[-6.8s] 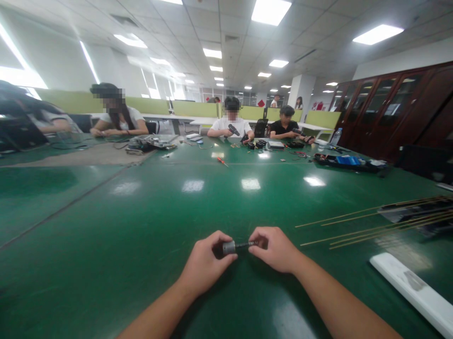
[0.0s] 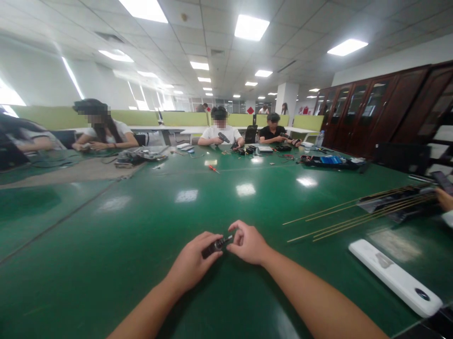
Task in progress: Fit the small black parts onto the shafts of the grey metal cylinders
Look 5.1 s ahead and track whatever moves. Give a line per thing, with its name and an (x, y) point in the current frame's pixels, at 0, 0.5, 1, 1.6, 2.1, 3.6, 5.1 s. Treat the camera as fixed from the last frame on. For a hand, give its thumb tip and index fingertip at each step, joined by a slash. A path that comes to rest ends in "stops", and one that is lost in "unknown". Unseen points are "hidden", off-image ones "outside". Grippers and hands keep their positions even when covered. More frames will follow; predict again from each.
grey metal cylinder with shaft: (217, 246) (219, 253) (220, 253) (221, 254) (221, 253) (220, 253) (218, 250)
left hand: (220, 251)/(226, 240) (222, 260)/(225, 250) (225, 259)/(227, 249) (225, 261)/(228, 251) (225, 259)/(228, 249) (223, 259)/(226, 248) (222, 256)/(224, 244)
right hand: (229, 250)/(229, 233) (233, 261)/(228, 243) (234, 260)/(229, 251) (233, 258)/(230, 255) (234, 257)/(232, 254) (235, 256)/(234, 252) (238, 253)/(238, 250)

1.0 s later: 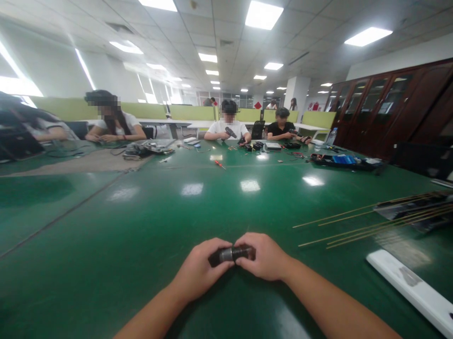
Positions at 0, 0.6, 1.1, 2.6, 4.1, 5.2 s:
right hand: (240, 263)/(235, 253) (239, 261)/(236, 257) (240, 260)/(238, 256) (241, 258)/(240, 254) (245, 255)/(244, 252) (247, 252)/(246, 249)

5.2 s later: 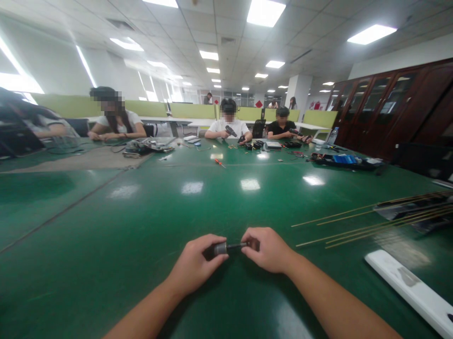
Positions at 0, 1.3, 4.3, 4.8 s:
grey metal cylinder with shaft: (220, 249) (214, 242) hidden hidden
small black part: (250, 244) (253, 235) hidden hidden
left hand: (225, 255)/(227, 243) (220, 246)/(219, 235) unknown
right hand: (245, 250)/(244, 248) (252, 241)/(251, 238) unknown

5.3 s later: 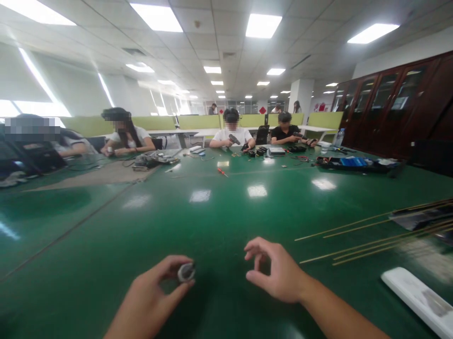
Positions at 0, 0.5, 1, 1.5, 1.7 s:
grey metal cylinder with shaft: (186, 272) (233, 277) stops
left hand: (190, 280)/(189, 267) (234, 286)/(240, 273) (234, 285)/(239, 274) stops
right hand: (247, 276)/(244, 253) (244, 284)/(240, 275) (243, 281)/(242, 280) stops

